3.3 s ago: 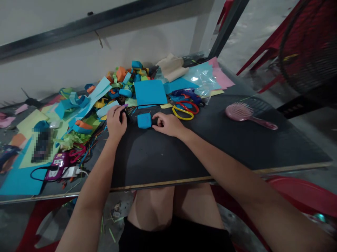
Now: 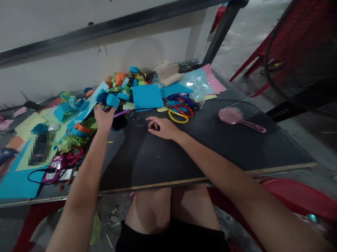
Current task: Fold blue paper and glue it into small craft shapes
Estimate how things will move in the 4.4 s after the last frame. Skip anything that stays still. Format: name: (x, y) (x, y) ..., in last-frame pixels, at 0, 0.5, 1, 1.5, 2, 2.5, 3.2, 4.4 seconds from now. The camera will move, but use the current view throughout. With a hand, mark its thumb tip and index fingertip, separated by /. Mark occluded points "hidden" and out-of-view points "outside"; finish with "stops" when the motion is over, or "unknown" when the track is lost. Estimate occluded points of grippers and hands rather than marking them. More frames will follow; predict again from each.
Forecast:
small blue paper craft shape: (112, 101) (117, 84) (119, 88) stops
square blue paper sheet: (147, 97) (147, 97) (144, 98) (139, 99) (141, 116) (140, 116) (139, 121) (143, 131)
left hand: (112, 112)/(103, 104) (120, 91)/(120, 86) unknown
right hand: (151, 131)/(146, 121) (150, 130)/(146, 123) (150, 129)/(146, 122) (157, 114)/(153, 111) (159, 114)/(155, 112) (155, 120)/(164, 99) (152, 131)/(148, 132) (150, 125)/(150, 128)

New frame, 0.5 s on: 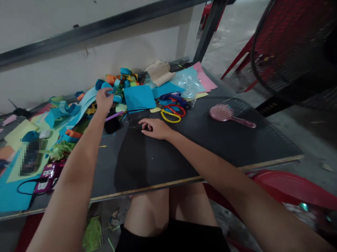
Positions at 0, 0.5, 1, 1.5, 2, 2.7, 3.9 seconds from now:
square blue paper sheet: (140, 98) (135, 100) (129, 103) (132, 119) (131, 119) (131, 124) (135, 134)
right hand: (143, 132)/(139, 125) (143, 131)/(138, 125) (148, 116)/(145, 113) (150, 116)/(146, 114) (147, 122)/(154, 101) (145, 134)/(141, 134) (142, 128)/(142, 130)

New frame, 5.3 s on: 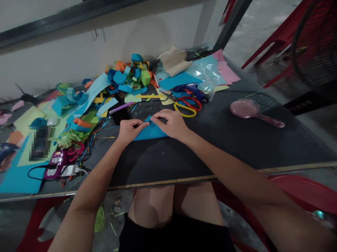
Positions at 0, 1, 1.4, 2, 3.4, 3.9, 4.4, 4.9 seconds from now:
square blue paper sheet: (150, 130) (150, 131) (152, 124) (149, 115) (154, 113) stops
left hand: (148, 124)/(143, 129) (146, 124)/(141, 130) (143, 124)/(137, 129) (138, 118)/(136, 114) (135, 114)/(134, 111) (138, 115)/(136, 114) (135, 114)/(135, 114) (136, 120)/(137, 119)
right hand: (151, 119)/(151, 122) (150, 126)/(167, 125) (153, 119)/(171, 120) (158, 112)/(156, 113) (158, 108)/(177, 115) stops

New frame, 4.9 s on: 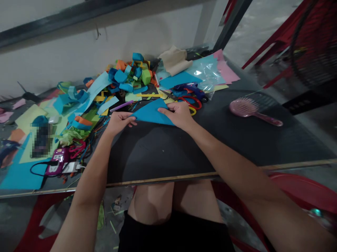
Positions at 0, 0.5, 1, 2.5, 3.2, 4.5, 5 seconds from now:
square blue paper sheet: (154, 113) (154, 116) (153, 111) (161, 94) (150, 106) (151, 108) (151, 111)
left hand: (137, 118)/(137, 117) (139, 123)/(137, 127) (138, 120)/(135, 125) (152, 115)/(153, 120) (136, 109)/(137, 110) (138, 109)/(137, 114) (138, 110)/(137, 112)

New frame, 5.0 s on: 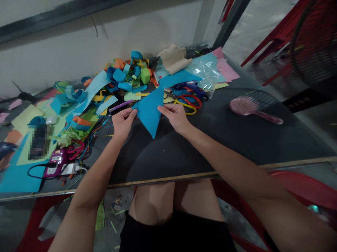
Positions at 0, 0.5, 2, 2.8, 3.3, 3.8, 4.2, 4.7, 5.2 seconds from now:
right hand: (158, 107)/(166, 117) (162, 103)/(167, 114) (169, 96)/(170, 101) (175, 89)/(171, 99) (173, 91)/(171, 104) (176, 88)/(171, 102) (160, 103)/(170, 114) (156, 109)/(162, 117) (152, 115)/(155, 121)

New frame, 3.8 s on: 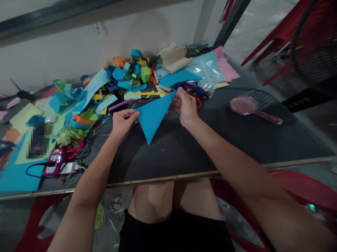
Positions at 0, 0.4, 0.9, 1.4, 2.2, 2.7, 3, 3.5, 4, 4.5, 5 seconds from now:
square blue paper sheet: (153, 115) (151, 115) (151, 111) (148, 112) (151, 103) (151, 104) (151, 106) (152, 103) (151, 105) (150, 105) (150, 101)
left hand: (142, 113)/(138, 116) (141, 112)/(137, 114) (139, 109)/(136, 111) (135, 108)/(133, 110) (148, 119)/(146, 116) (147, 118)/(147, 119) (147, 120)/(147, 120) (146, 117)/(147, 116) (146, 119)/(148, 119) (142, 118)/(144, 119) (123, 109)/(128, 108)
right hand: (176, 88)/(170, 101) (160, 102)/(170, 113) (155, 108)/(162, 116) (152, 114)/(155, 120) (148, 114)/(154, 125) (148, 117)/(154, 128) (149, 120)/(154, 130) (149, 116)/(153, 127) (147, 120)/(152, 129) (147, 119)/(152, 129) (152, 111)/(156, 122)

